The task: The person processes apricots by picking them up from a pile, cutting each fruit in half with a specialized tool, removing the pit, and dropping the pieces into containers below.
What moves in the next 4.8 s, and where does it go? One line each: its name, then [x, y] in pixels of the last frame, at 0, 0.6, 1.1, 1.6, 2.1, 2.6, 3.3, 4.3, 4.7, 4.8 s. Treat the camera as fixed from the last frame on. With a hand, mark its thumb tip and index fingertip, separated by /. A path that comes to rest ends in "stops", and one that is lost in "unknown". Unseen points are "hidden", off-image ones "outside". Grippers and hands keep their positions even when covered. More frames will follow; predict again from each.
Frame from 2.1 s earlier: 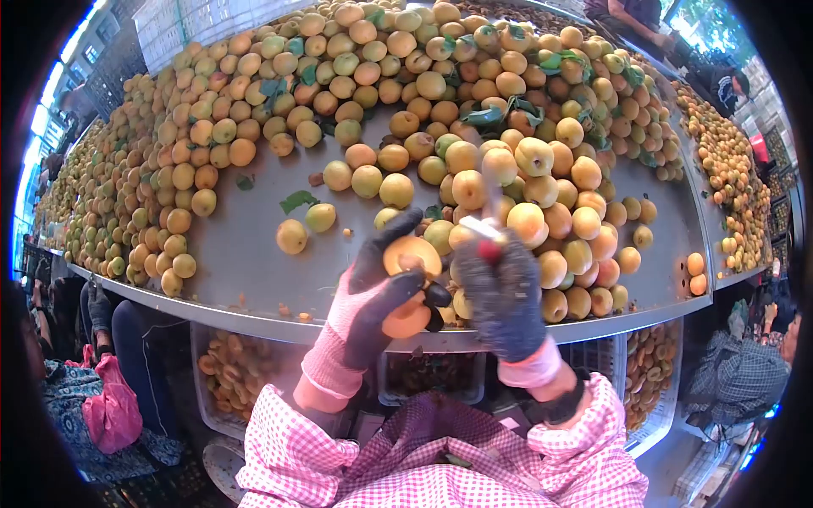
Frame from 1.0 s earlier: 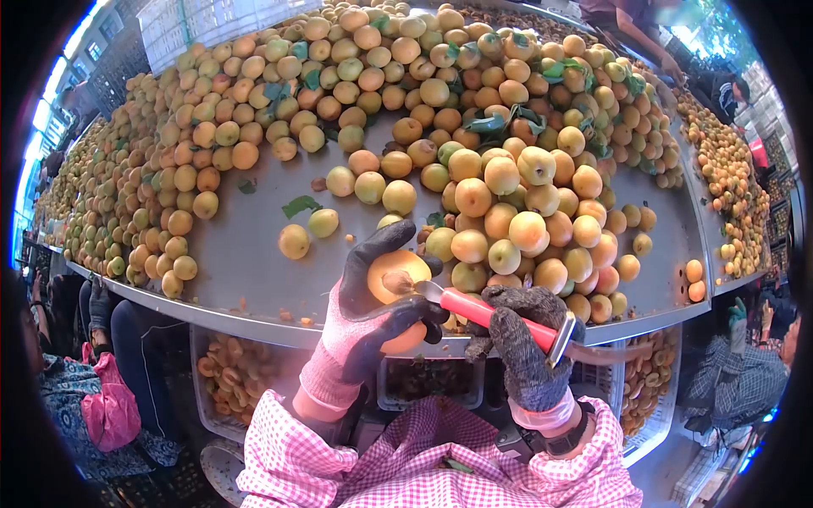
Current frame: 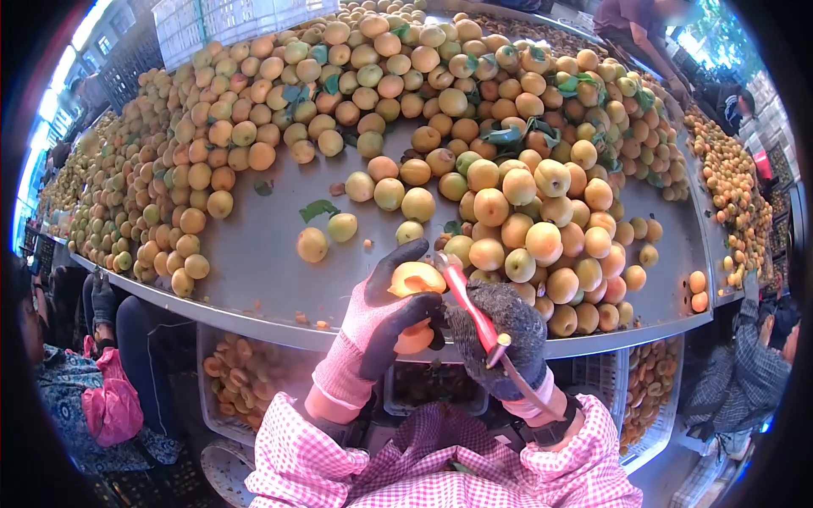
red-handled pitting knife: [489, 337] [553, 321] [584, 296] [507, 329] [461, 307] [525, 300] [663, 499] [696, 401] [616, 238] [610, 234]
halved orange apricot: [415, 300] [242, 383] hidden hidden hidden hidden hidden hidden hidden hidden
yellow-orange apricot: [313, 245] [313, 245] [313, 246] [348, 305] [419, 299] [409, 289] [641, 494] hidden hidden hidden
left hand: [434, 300]/[426, 251] [221, 369]/[226, 331] [305, 252]/[291, 216] [355, 290]/[373, 258] [432, 281]/[417, 241] [453, 283]/[438, 248] [490, 446]/[535, 443] [289, 242]/[296, 231] [435, 171]/[400, 152] [434, 178]/[401, 156]
right hand: [456, 322]/[465, 299] [504, 327]/[524, 304] [554, 300]/[551, 301] [482, 356]/[483, 349] [457, 340]/[459, 325] [473, 348]/[501, 303] outside/[673, 485] [677, 416]/[670, 382] [591, 248]/[579, 244] [585, 246]/[575, 241]

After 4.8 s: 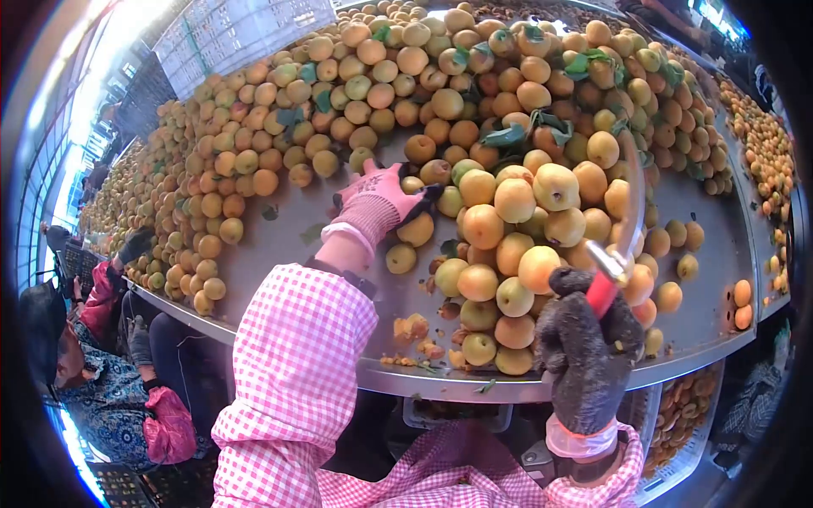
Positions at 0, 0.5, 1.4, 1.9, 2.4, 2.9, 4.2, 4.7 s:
red-handled pitting knife: [610, 273] [580, 286] [379, 274] [364, 287] [382, 313] [420, 305] hidden hidden
golden apricot: hidden hidden [318, 310] [301, 281] [329, 309] [368, 304] hidden hidden
yellow apricot: [415, 229] [408, 308] hidden hidden hidden hidden hidden hidden
left hand: [426, 194]/[393, 171] [422, 283]/[400, 237] [319, 247]/[338, 223] [341, 265]/[330, 228] [319, 259]/[354, 257] [333, 248]/[396, 253] unknown
right hand: [570, 291]/[562, 280] [543, 313]/[545, 305] [352, 311]/[352, 301] [352, 321]/[363, 311] [370, 343]/[395, 335] [407, 333]/[420, 323] [395, 338]/[403, 326] [378, 331]/[389, 320]

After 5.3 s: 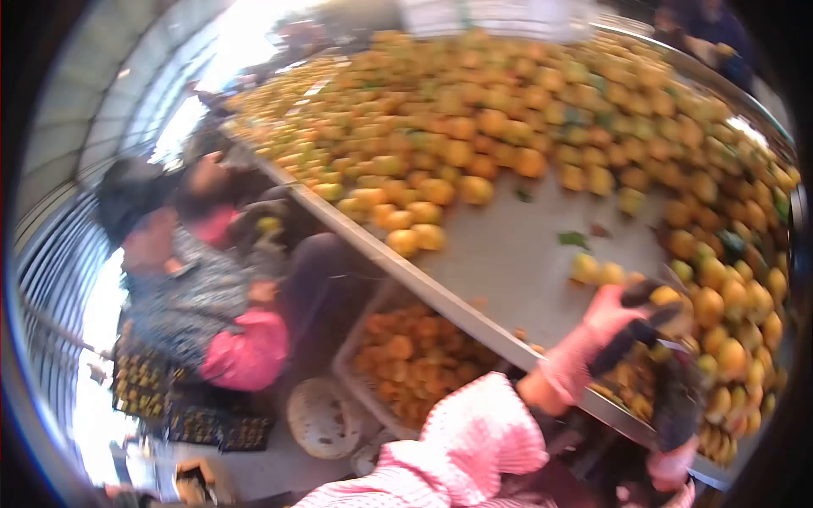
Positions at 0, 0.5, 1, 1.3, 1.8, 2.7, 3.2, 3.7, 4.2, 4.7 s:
red-handled pitting knife: [676, 345] [676, 351] [667, 352] [661, 353] [652, 354] [723, 381] [737, 343] [721, 383] [721, 389] [743, 406]
golden apricot: hidden [674, 315] [649, 329] [636, 327] [654, 320] [685, 361] [702, 356] [684, 406] [689, 388] [662, 357]
right hand: [651, 364]/[662, 361] [661, 390]/[663, 366] [638, 386]/[638, 354] [642, 398]/[643, 364] [645, 383]/[650, 371] [680, 408]/[713, 370] [708, 369]/[708, 354] [699, 409]/[696, 389] [698, 397]/[701, 370] [727, 396]/[731, 382]

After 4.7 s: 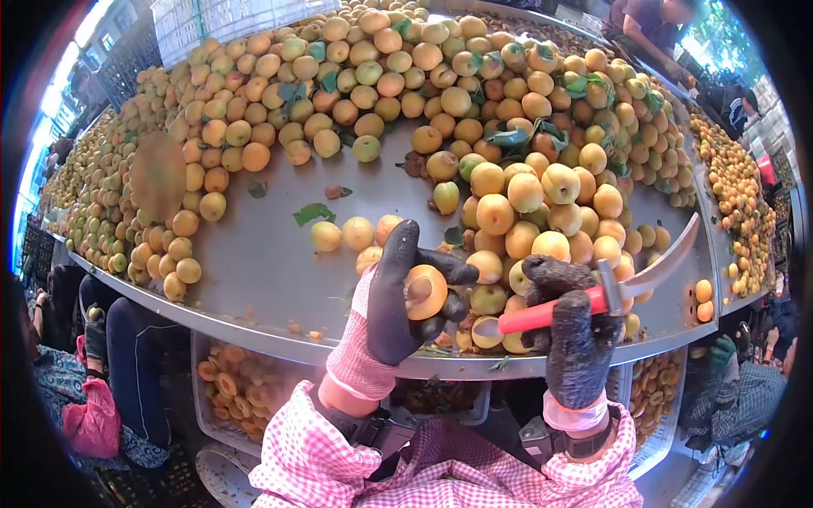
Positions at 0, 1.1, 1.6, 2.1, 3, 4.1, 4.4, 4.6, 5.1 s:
red-handled pitting knife: [587, 301] [486, 363] [435, 385] [537, 306] [563, 283] [394, 282] [358, 289] [364, 274] [412, 309]
yellow-green apricot: [325, 236] [325, 236] [325, 236] [323, 230] [320, 220] [371, 279] [327, 283] [333, 286] [368, 276]
golden apricot: [423, 292] hidden [405, 275] [345, 273] hidden hidden hidden hidden hidden
left hand: [444, 290]/[426, 226] [410, 218]/[429, 241] [371, 229]/[413, 246] [302, 230]/[335, 223] [320, 242]/[305, 208] [349, 239]/[381, 244] [285, 247]/[342, 250] [301, 247]/[342, 244] [320, 230]/[394, 246]
right hand: [544, 302]/[544, 282] [458, 351]/[463, 320] [414, 370]/[422, 334] [488, 305]/[502, 288] [521, 296]/[542, 297] [376, 315]/[398, 305] [350, 311]/[361, 301] [372, 313]/[378, 319] [408, 339]/[419, 323]

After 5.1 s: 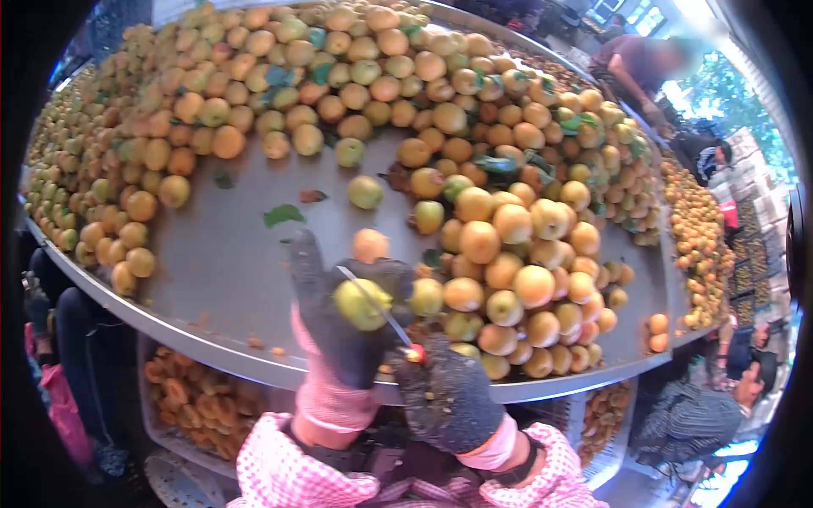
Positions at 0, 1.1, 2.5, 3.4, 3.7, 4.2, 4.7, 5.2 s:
red-handled pitting knife: [401, 339] [502, 310] [449, 339] [488, 331] [475, 319] [467, 300] [493, 298] [481, 333]
yellow-green apricot: [362, 304] [484, 290] [424, 318] [452, 343] hidden hidden hidden hidden
left hand: [315, 248]/[393, 272] [484, 284]/[479, 273] [450, 330]/[439, 306] [443, 335]/[463, 319] [395, 336]/[422, 325] [391, 320]/[406, 305] [419, 332]/[425, 310] [437, 334]/[433, 301]
right hand: [397, 370]/[407, 353] [489, 351]/[481, 334] [449, 373]/[439, 350] [437, 371]/[456, 311] [411, 344]/[424, 303] [414, 317]/[421, 291] [460, 309]/[463, 295] [424, 343]/[445, 306]

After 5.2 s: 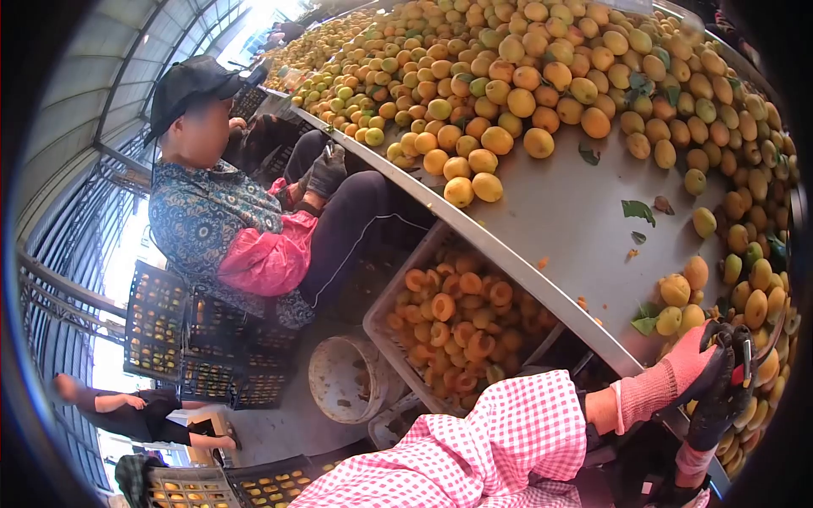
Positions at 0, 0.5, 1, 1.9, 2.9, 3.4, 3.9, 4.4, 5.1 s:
red-handled pitting knife: [743, 368] [776, 334] outside hidden outside outside outside outside outside
yellow-green apricot: hidden [752, 330] outside outside outside outside outside outside outside
left hand: [722, 356]/[725, 330] [708, 323]/[718, 308] [472, 351]/[474, 315] outside outside outside unknown
right hand: [712, 359]/[732, 337] [744, 366]/[757, 335] outside/[635, 500] unknown

